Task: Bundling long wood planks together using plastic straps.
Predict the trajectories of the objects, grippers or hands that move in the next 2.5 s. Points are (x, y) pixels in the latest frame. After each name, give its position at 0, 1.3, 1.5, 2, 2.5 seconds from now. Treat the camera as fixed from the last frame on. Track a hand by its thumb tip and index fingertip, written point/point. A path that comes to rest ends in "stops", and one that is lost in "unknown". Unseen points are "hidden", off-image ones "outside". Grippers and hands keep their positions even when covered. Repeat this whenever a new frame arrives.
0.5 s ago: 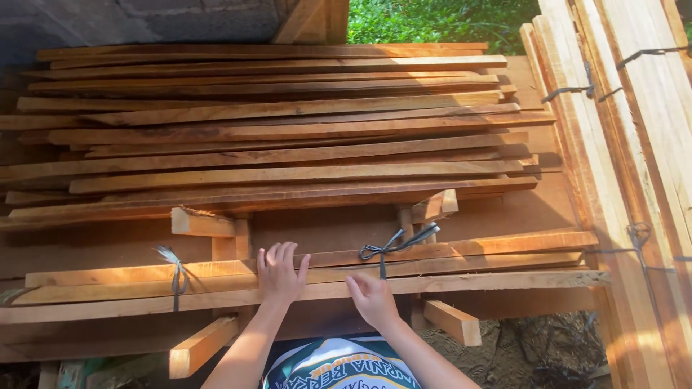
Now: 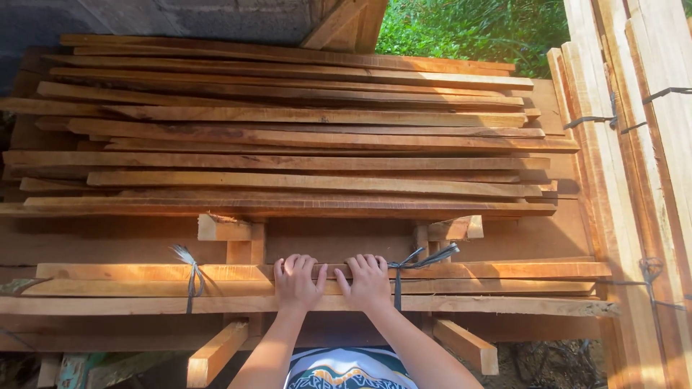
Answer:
strapped bundle of long wood planks: (319, 289) (294, 287) (297, 288) (305, 286) (313, 284)
left hand: (324, 271)/(317, 266) (218, 277)/(208, 254) (218, 276)/(208, 255) (205, 351)/(206, 339) (270, 315)/(285, 303)
right hand: (338, 274)/(346, 265) (215, 285)/(227, 260) (231, 283)/(237, 259) (325, 261)/(342, 265) (350, 244)/(372, 257)

